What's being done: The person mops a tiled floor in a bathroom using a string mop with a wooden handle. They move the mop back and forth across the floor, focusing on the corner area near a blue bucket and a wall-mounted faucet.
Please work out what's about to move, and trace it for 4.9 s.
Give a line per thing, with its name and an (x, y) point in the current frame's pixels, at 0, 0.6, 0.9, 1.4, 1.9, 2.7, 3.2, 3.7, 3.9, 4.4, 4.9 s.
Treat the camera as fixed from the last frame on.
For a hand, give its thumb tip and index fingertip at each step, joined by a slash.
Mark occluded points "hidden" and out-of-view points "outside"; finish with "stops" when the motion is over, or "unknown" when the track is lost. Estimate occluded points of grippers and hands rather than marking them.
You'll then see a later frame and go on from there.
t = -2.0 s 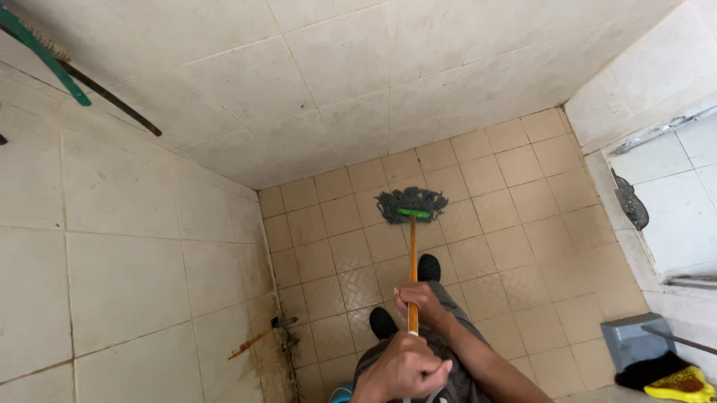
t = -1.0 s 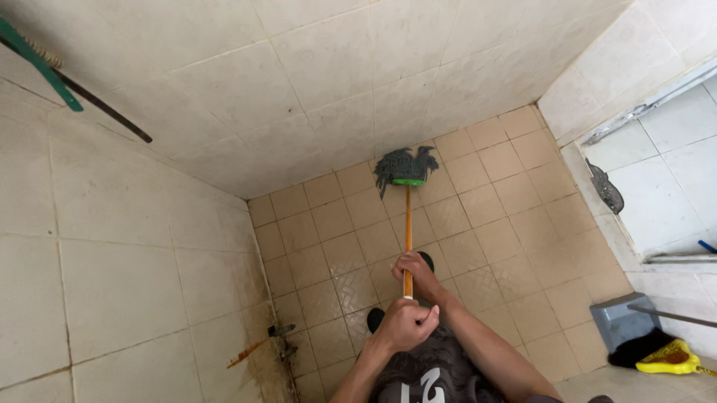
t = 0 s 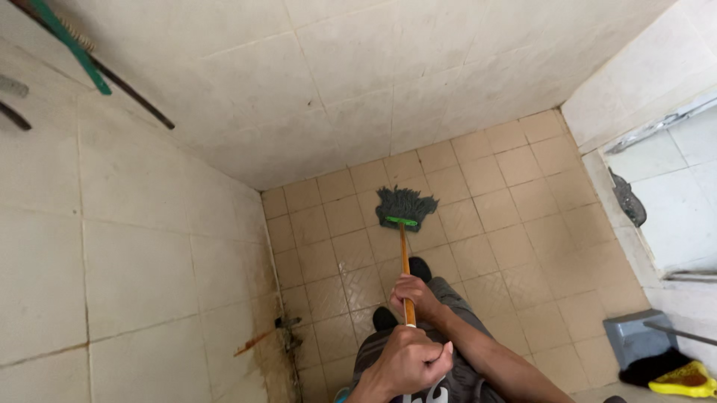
string mop with wooden handle: (403, 240) (419, 161) (410, 165) (392, 236) (377, 266) (389, 185) (392, 221) (380, 268) (380, 256) (379, 200) (382, 200)
left hand: (451, 347)/(431, 367) (473, 254)/(455, 270) (471, 260)/(454, 277) (443, 347)/(425, 369) (432, 390)/outside (449, 289)/(431, 304) (436, 322)/(420, 343) (439, 396)/outside (439, 384)/(420, 395) (435, 298)/(416, 311) (438, 293)/(422, 312)
right hand: (392, 293)/(406, 301) (418, 233)/(426, 232) (413, 233)/(422, 234) (390, 295)/(399, 303) (373, 317)/(389, 331) (395, 251)/(403, 254) (391, 287)/(396, 289) (380, 335)/(391, 336) (380, 317)/(391, 323) (387, 268)/(393, 269) (392, 270)/(401, 269)

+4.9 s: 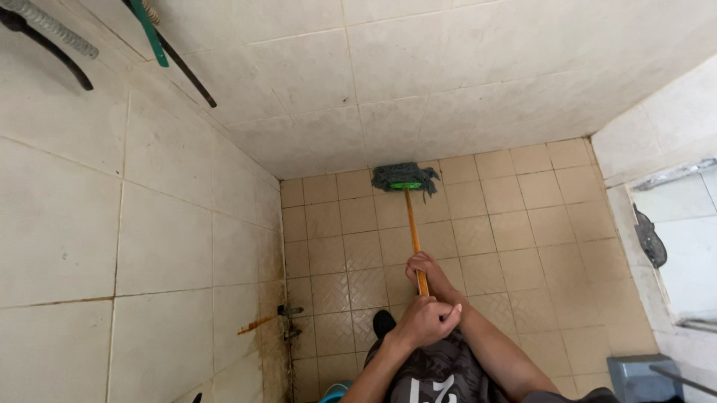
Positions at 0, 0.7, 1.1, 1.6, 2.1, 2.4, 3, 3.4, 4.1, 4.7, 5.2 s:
string mop with wooden handle: (409, 206) (400, 262) (407, 243) (413, 212) (410, 230) (407, 262) (401, 249) (403, 210) (403, 241) (392, 267) (391, 216)
left hand: (460, 307)/(440, 325) (456, 383)/outside (462, 372)/(437, 386) (463, 318)/(441, 329) (457, 346)/(435, 365) (460, 392)/outside (460, 371)/(438, 385) (460, 319)/(440, 331) (454, 345)/(436, 368) (447, 380)/(430, 396) (440, 305)/(423, 322)
right hand: (409, 278)/(418, 278) (392, 316)/(403, 328) (400, 315)/(414, 318) (408, 279)/(420, 282) (401, 302)/(414, 304) (398, 324)/(407, 333) (397, 312)/(407, 318) (405, 283)/(417, 283) (397, 307)/(408, 309) (385, 316)/(400, 328) (389, 278)/(401, 279)

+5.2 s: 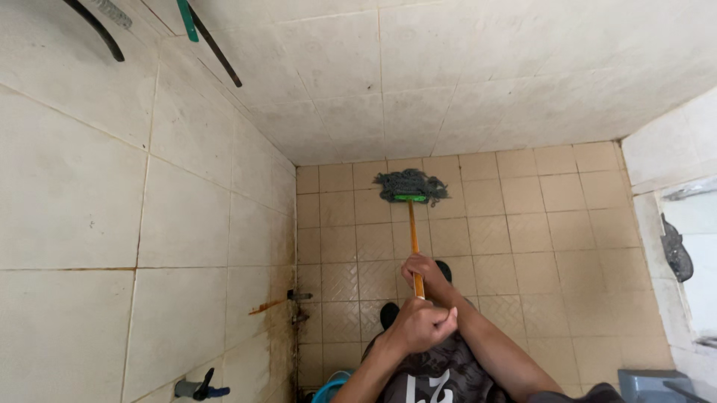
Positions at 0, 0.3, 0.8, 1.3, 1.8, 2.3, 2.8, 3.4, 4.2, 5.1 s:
string mop with wooden handle: (412, 217) (415, 205) (411, 236) (405, 267) (408, 221) (419, 208) (431, 265) (452, 236) (505, 171) (515, 226)
left hand: (457, 313)/(437, 328) (462, 300)/(441, 316) (460, 355)/(437, 372) outside (450, 351)/(429, 360) (462, 313)/(440, 327) outside (480, 384)/(448, 387) (551, 285)/(531, 298) (600, 347)/(574, 358)
right hand: (404, 278)/(417, 280) (409, 260)/(420, 265) (406, 306)/(416, 308) (390, 326)/(404, 336) (400, 296)/(410, 298) (416, 277)/(424, 277) (412, 329)/(419, 339) (425, 304)/(437, 315) (483, 253)/(493, 254) (486, 287)/(503, 296)

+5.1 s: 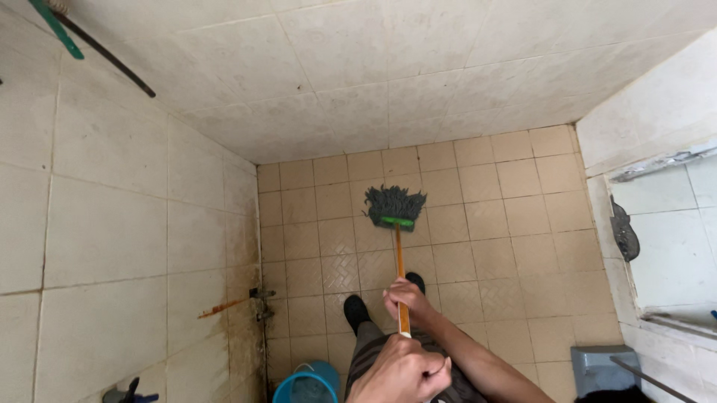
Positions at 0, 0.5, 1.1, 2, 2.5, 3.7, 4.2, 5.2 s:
string mop with wooden handle: (399, 240) (409, 204) (398, 192) (323, 347) (336, 269) (319, 338) (318, 351) (346, 211)
left hand: (447, 366)/(423, 378) (465, 325)/(440, 338) (445, 305)/(433, 318) outside outside outside outside (361, 312)/(364, 306)
right hand: (383, 297)/(398, 306) (400, 272)/(412, 278) (395, 260)/(403, 264) (327, 398)/outside (342, 347)/(353, 349) (315, 402)/(321, 400) (316, 392)/outside (343, 276)/(352, 274)

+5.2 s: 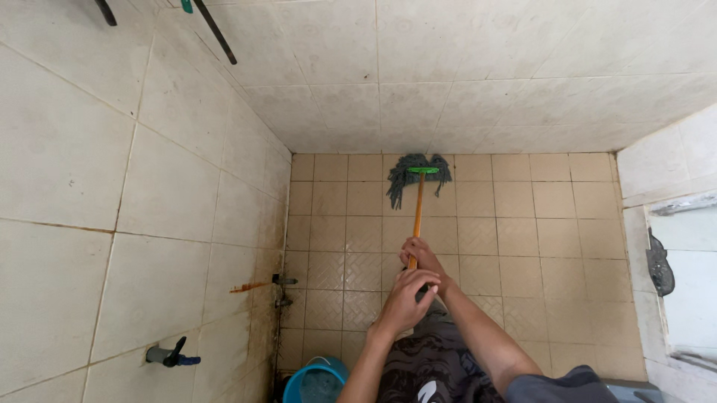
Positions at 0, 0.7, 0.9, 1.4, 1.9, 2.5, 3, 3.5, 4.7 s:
string mop with wooden handle: (420, 193) (409, 256) (397, 283) (407, 248) (433, 177) (407, 229) (375, 265) (383, 214) (369, 253)
left hand: (436, 288)/(438, 282) (436, 385)/(422, 401) outside (439, 396)/(433, 388) (464, 287)/(456, 294) (429, 326)/(420, 348) (417, 387)/(399, 401) (420, 316)/(408, 328) (408, 370)/(391, 390)
right hand: (400, 260)/(409, 259) (384, 317)/(400, 326) (376, 336)/(394, 352) (388, 311)/(398, 319) (416, 247)/(418, 247) (392, 296)/(397, 296) (370, 331)/(381, 332) (380, 285)/(386, 284) (360, 320)/(373, 320)

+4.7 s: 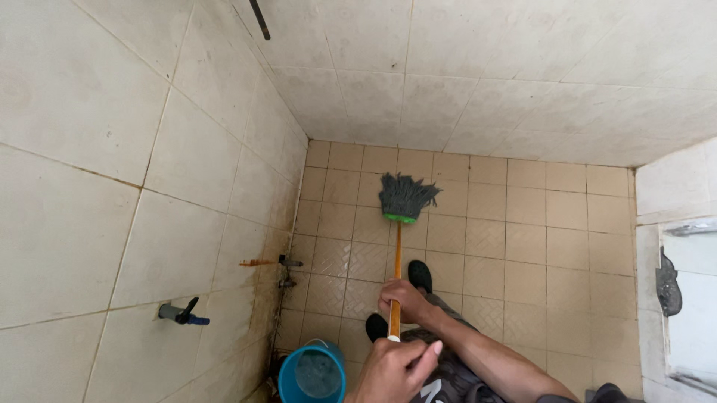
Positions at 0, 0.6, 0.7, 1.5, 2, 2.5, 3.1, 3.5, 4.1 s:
string mop with wooden handle: (399, 236) (407, 205) (408, 193) (405, 197) (380, 242) (387, 199) (394, 164) (397, 207) (394, 218)
left hand: (436, 349)/(417, 367) (461, 303)/(442, 315) (458, 289)/(443, 302) (427, 283)/(422, 297) (422, 349)/(405, 365) (438, 301)/(428, 315) (433, 249)/(422, 268) (438, 294)/(431, 311) (444, 340)/(426, 345)
right hand: (380, 303)/(394, 304) (398, 272)/(407, 272) (400, 263)/(408, 262) (388, 265)/(396, 264) (370, 310)/(381, 309) (387, 275)/(395, 274) (392, 233)/(397, 233) (392, 273)/(398, 274) (389, 282)/(399, 286)

